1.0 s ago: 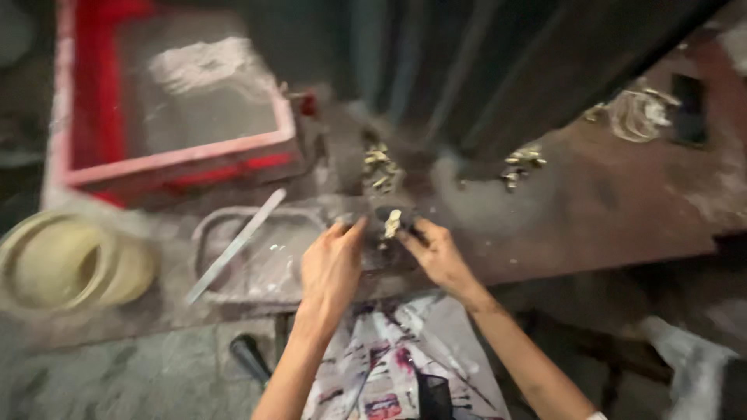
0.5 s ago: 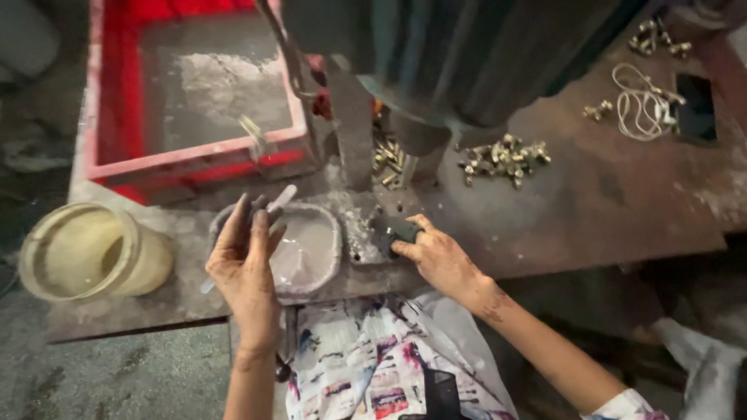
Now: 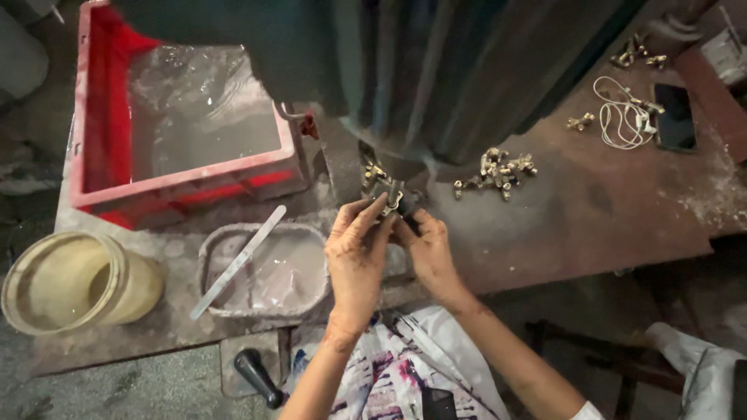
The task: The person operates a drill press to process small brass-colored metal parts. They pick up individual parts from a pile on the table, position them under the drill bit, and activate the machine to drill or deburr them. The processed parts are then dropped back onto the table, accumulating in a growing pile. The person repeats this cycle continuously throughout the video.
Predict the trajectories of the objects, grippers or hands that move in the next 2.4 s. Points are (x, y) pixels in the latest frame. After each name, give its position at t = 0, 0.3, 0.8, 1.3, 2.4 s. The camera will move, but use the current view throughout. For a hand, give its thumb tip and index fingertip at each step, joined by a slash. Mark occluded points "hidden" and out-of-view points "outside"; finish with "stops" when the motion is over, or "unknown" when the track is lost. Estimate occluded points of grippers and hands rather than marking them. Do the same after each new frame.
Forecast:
black holding jig: (403, 205) (393, 220) (414, 205) (413, 215) (395, 205)
left hand: (388, 223)/(381, 197) (406, 270)/(415, 255) (446, 247)/(448, 237) (397, 288)/(422, 255) (293, 294)/(297, 279)

